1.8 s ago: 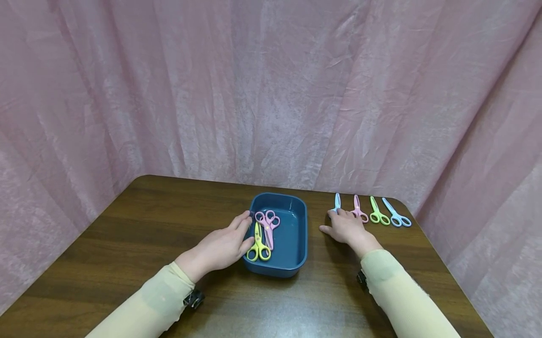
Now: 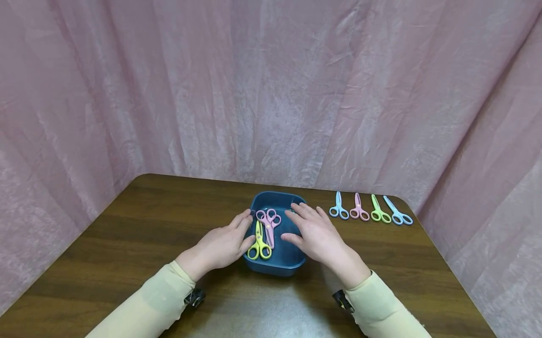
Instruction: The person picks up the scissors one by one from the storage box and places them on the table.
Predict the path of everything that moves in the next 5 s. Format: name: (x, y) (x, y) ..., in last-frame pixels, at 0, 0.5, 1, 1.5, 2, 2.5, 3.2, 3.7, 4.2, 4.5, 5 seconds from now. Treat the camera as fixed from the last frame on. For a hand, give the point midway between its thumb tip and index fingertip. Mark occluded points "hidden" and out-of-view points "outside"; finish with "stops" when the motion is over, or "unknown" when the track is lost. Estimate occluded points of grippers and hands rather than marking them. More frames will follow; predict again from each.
yellow scissors: (259, 241) (259, 241) (259, 241) (259, 241) (259, 240) (261, 240) (265, 240) (269, 239) stops
right hand: (282, 224) (267, 237) (262, 246) (259, 248) (256, 253) (259, 253) (265, 253) (270, 251) (268, 248) (268, 252) (270, 255)

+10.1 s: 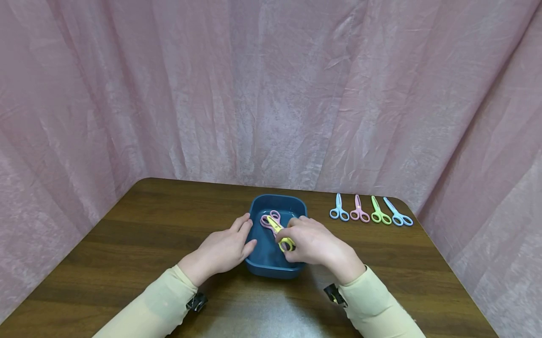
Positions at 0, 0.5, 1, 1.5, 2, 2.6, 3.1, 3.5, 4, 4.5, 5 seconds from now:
yellow scissors: (281, 233) (283, 232) (287, 230) (290, 230) (293, 228) (302, 226) (317, 228) (329, 229) (337, 236) (341, 245) (344, 246)
right hand: (279, 248) (282, 246) (284, 245) (288, 244) (291, 243) (301, 243) (315, 246) (326, 247) (334, 254) (337, 261) (340, 263)

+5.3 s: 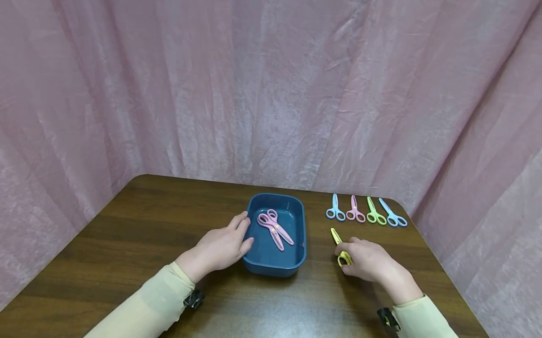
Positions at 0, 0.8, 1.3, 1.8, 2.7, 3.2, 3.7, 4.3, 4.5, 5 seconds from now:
yellow scissors: (341, 246) (341, 248) (342, 250) (352, 249) (379, 251) (395, 253) (406, 252) (409, 250) stops
right hand: (337, 262) (333, 268) (332, 271) (342, 269) (369, 268) (383, 269) (392, 266) (397, 264) stops

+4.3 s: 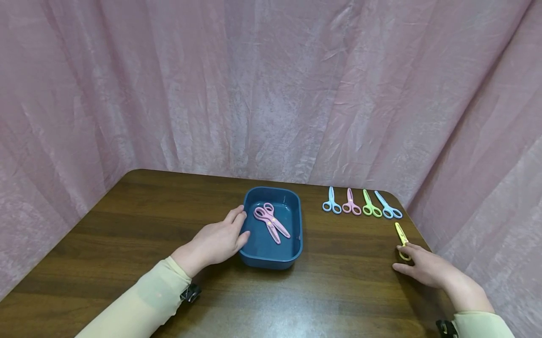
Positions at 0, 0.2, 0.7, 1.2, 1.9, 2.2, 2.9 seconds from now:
right hand: (392, 255) (393, 255) (394, 254) (392, 252) (366, 241) (350, 237) unknown

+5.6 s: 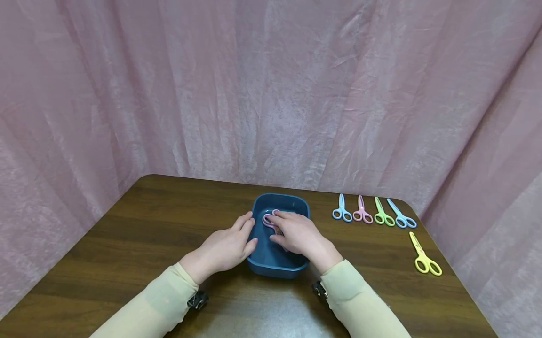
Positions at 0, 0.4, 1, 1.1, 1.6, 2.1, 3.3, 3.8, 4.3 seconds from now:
pink scissors: (274, 223) (274, 221) (274, 222) (274, 222) (274, 224) (275, 228) (273, 220) (272, 214) (275, 204)
right hand: (266, 227) (264, 226) (265, 228) (265, 228) (266, 230) (270, 234) (267, 226) (265, 221) (271, 210)

